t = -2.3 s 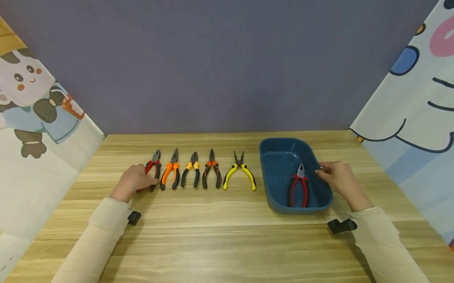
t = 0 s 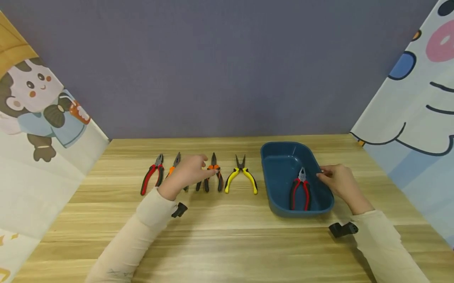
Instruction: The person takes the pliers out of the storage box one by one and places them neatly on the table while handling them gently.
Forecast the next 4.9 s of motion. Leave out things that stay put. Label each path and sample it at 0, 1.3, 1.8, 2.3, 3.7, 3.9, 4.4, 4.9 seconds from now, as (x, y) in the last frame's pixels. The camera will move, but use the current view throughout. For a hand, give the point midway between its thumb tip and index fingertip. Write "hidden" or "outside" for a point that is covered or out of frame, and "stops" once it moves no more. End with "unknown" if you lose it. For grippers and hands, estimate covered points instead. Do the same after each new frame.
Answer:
left hand: (215, 167) (280, 172) (292, 187) (306, 200) (303, 198) stops

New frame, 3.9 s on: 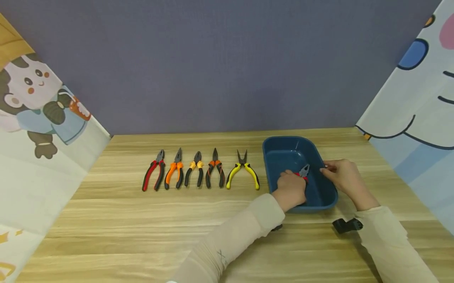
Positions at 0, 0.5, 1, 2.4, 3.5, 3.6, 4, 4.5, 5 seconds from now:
red and black combination pliers: (299, 177) (299, 179) (301, 178) (278, 181) (203, 168) (195, 166) (172, 164) (154, 164) (139, 165)
left hand: (305, 194) (303, 196) (304, 196) (272, 195) (199, 179) (191, 179) (169, 180) (151, 181) (138, 180)

